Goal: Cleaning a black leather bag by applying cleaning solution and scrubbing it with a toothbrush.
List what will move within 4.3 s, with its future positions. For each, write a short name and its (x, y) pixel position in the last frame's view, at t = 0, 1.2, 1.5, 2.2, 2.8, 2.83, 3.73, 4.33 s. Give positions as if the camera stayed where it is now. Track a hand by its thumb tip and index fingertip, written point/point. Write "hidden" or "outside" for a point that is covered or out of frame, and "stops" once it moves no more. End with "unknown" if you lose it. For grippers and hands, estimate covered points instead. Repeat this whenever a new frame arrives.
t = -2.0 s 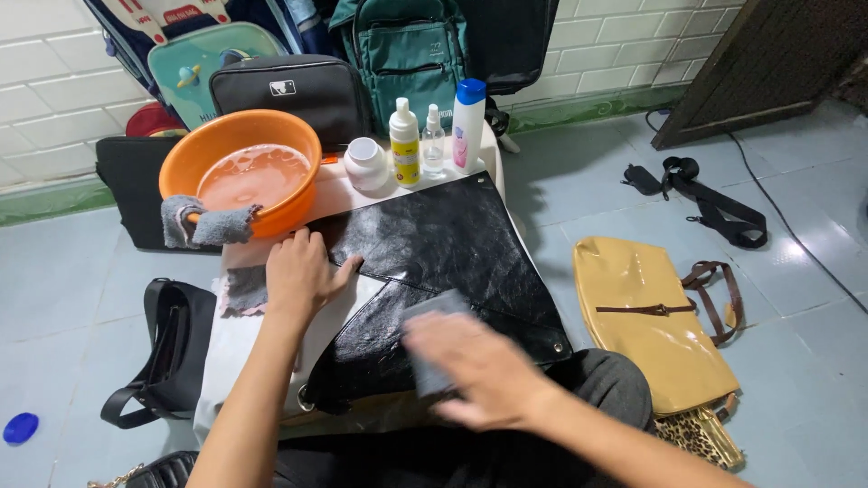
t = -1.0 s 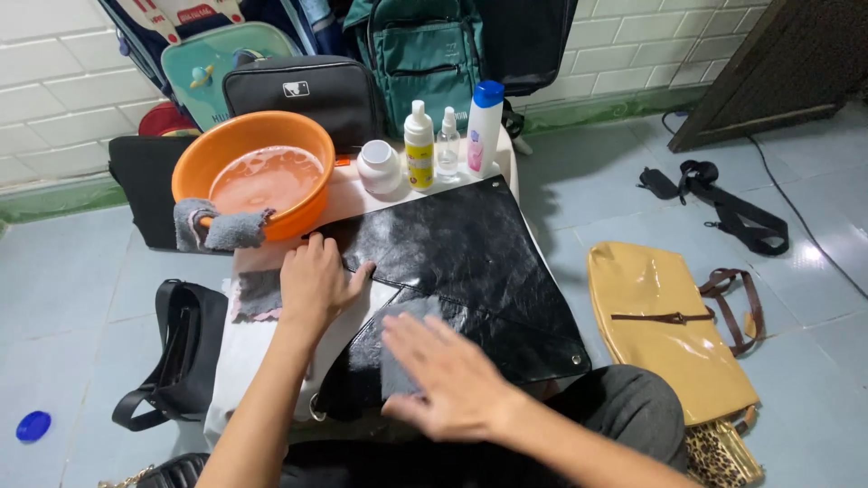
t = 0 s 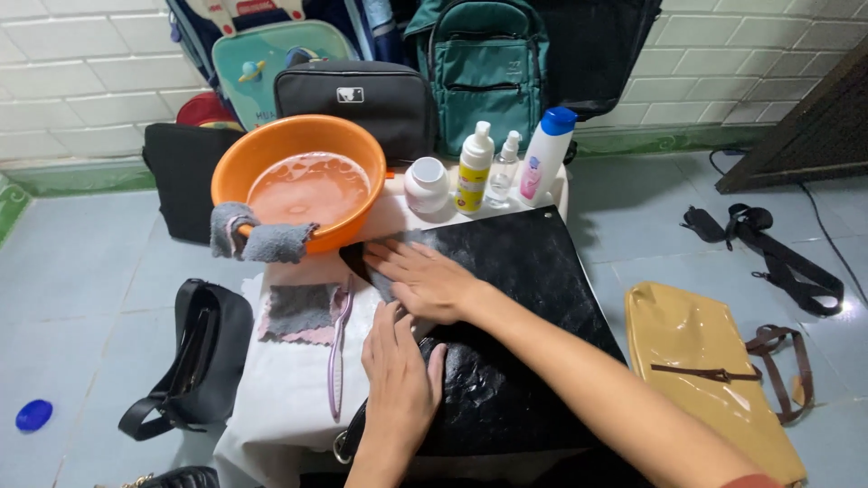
grey and pink wiping cloth: (396, 264) (469, 300) (533, 330) (573, 372) (514, 416) (533, 409) outside outside
left hand: (443, 351)/(413, 319) (441, 352)/(435, 306) (442, 354)/(434, 306) (442, 355)/(435, 306) (438, 351)/(439, 308) (437, 351)/(438, 308) outside outside
right hand: (401, 286)/(374, 257) (472, 342)/(451, 297) (547, 374)/(537, 319) (583, 429)/(579, 365) (542, 430)/(523, 403) (560, 431)/(541, 403) outside outside/(496, 475)

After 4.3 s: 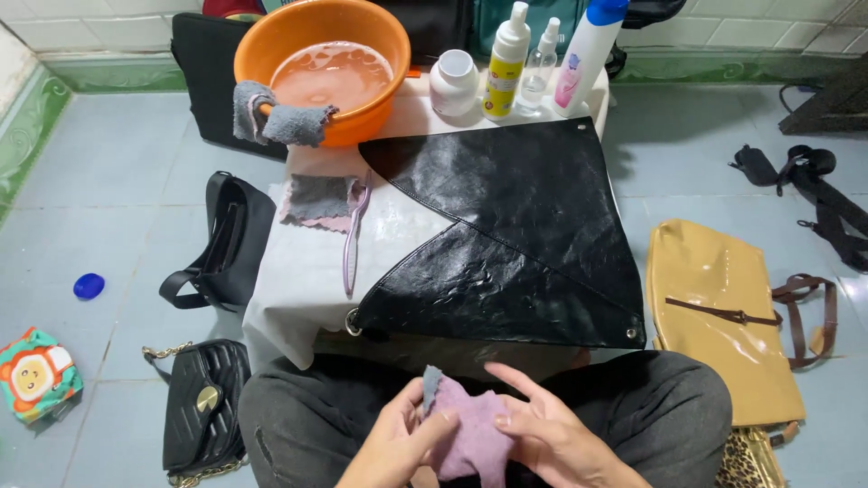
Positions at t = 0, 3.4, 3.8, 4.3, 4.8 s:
grey and pink wiping cloth: (468, 428) (285, 260) stops
white bottle with blue cap: hidden (587, 84) (599, 94) (657, 82) (530, 161)
left hand: (447, 420)/(456, 385) (610, 64)/(609, 31) (619, 87)/(614, 66) (569, 57)/(574, 51) (469, 245)/(457, 202)
right hand: (504, 426)/(486, 365) (648, 300)/(661, 276) (563, 122)/(591, 88) (610, 106)/(654, 86) (560, 162)/(548, 138)

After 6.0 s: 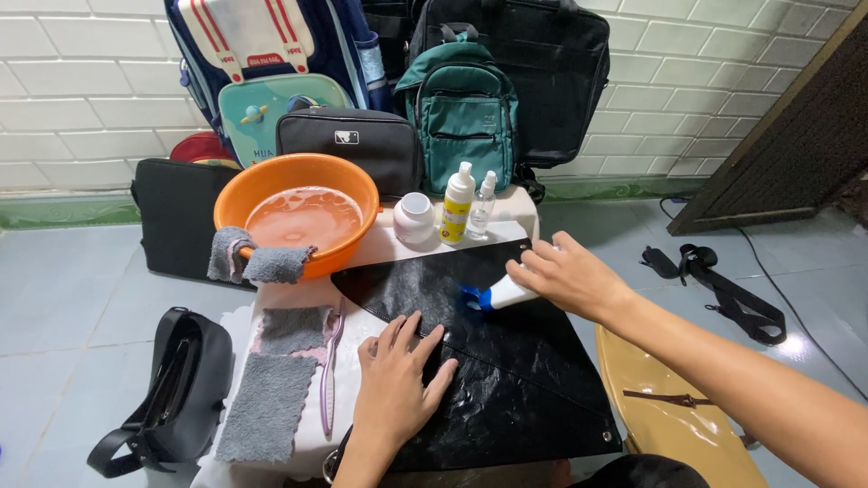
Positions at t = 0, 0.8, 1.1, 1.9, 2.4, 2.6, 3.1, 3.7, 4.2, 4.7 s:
white bottle with blue cap: (515, 289) (601, 255) (603, 204) (551, 194) (524, 183) (522, 186) (517, 185) (520, 195) stops
pink toothbrush: (328, 375) (328, 375) (328, 375) (328, 375) (328, 375) (328, 375) (328, 375) (328, 375) (328, 375) (339, 342)
right hand: (536, 276)/(517, 260) (582, 288)/(578, 267) (585, 216)/(599, 174) (539, 187)/(568, 141) (506, 182)/(531, 142) (504, 186)/(528, 147) (502, 197)/(539, 147) (507, 226)/(518, 204) (516, 241)/(524, 218) (328, 372)/(358, 364)

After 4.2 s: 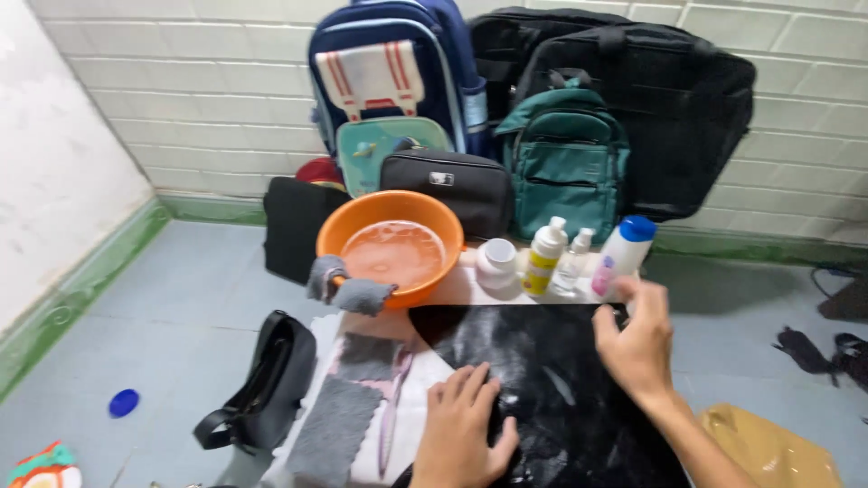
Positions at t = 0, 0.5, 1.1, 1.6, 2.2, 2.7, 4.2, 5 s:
pink toothbrush: (391, 412) (402, 378) (586, 323) (598, 401) (545, 358) (449, 351) (467, 335) (466, 345)
left hand: (510, 422)/(496, 381) (490, 437)/(486, 401) (499, 431)/(484, 393) (494, 430)/(481, 393) (408, 339)/(404, 324) (398, 312)/(382, 326) stops
right hand: (598, 312)/(611, 289) (385, 411)/(414, 408) (598, 363)/(592, 356) (636, 428)/(628, 414) (568, 386)/(552, 379) (469, 377)/(463, 354) (476, 376)/(473, 349) (475, 386)/(476, 360)

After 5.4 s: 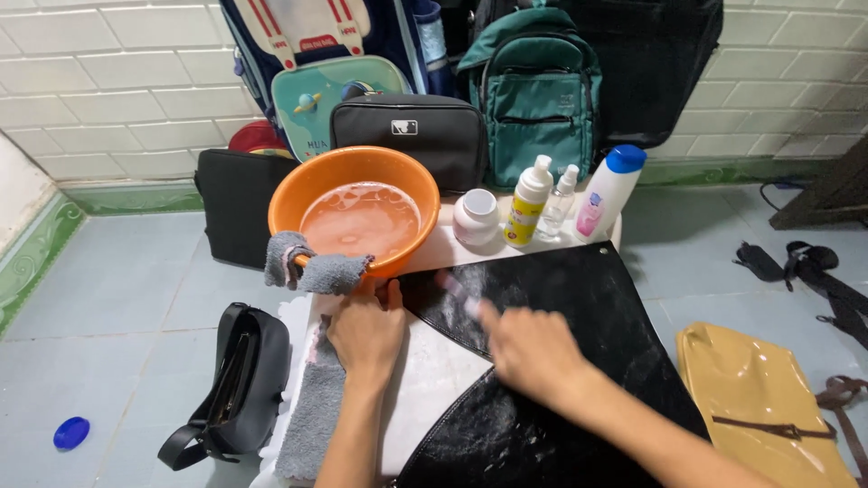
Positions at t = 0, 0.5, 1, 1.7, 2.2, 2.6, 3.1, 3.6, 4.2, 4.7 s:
pink toothbrush: (471, 304) (466, 324) (465, 330) (441, 307) (468, 322) (488, 296) (510, 320) (589, 361) (539, 305) (522, 292)
folded grey cloth: (335, 274) (328, 271) (309, 263) stops
left hand: (392, 286)/(378, 291) (358, 257)/(374, 288) (340, 256)/(356, 276) (392, 283)/(375, 309) (394, 285)/(376, 303) (399, 288)/(378, 300) (402, 287)/(376, 312) (402, 286)/(380, 312) stops
right hand: (495, 337)/(491, 307) (498, 347)/(491, 322) (498, 353)/(491, 329) (463, 344)/(460, 313) (490, 364)/(484, 322) (503, 342)/(500, 307) (533, 363)/(516, 334) (615, 391)/(591, 368) (561, 337)/(551, 314) (534, 335)/(526, 307)

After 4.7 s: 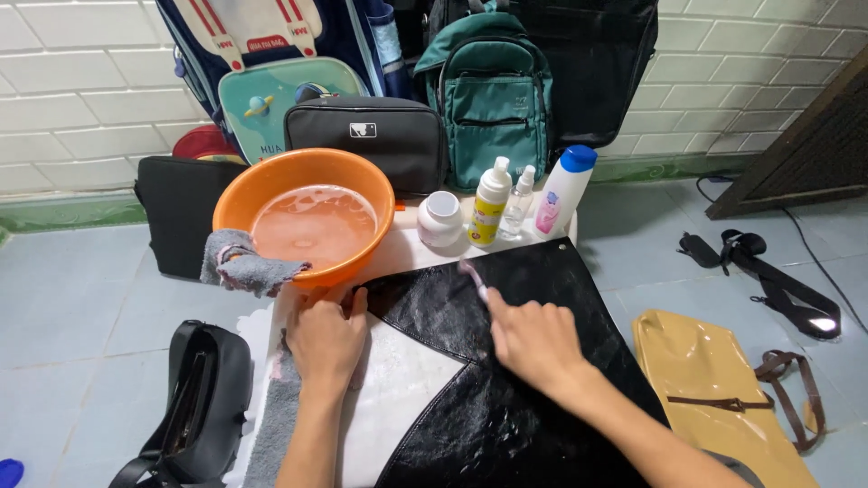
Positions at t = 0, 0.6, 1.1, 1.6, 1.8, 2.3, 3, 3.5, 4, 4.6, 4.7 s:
pink toothbrush: (481, 290) (440, 340) (433, 337) (475, 325) (461, 318) (426, 339) (466, 346) (474, 326) (487, 285) (565, 327) (561, 357)
left hand: (360, 293)/(342, 323) (358, 294)/(342, 321) (355, 295)/(337, 325) (357, 297)/(340, 327) (356, 297)/(339, 325) (356, 294)/(340, 323) (355, 296)/(340, 319) (355, 295)/(338, 311) (355, 297)/(339, 315) (357, 296)/(344, 306) (358, 296)/(344, 305)
right hand: (495, 331)/(486, 305) (469, 371)/(461, 330) (463, 368)/(452, 332) (494, 368)/(483, 333) (480, 355)/(463, 329) (452, 380)/(442, 339) (499, 380)/(484, 344) (502, 364)/(483, 335) (498, 324)/(493, 299) (587, 358)/(564, 337) (593, 382)/(569, 363)

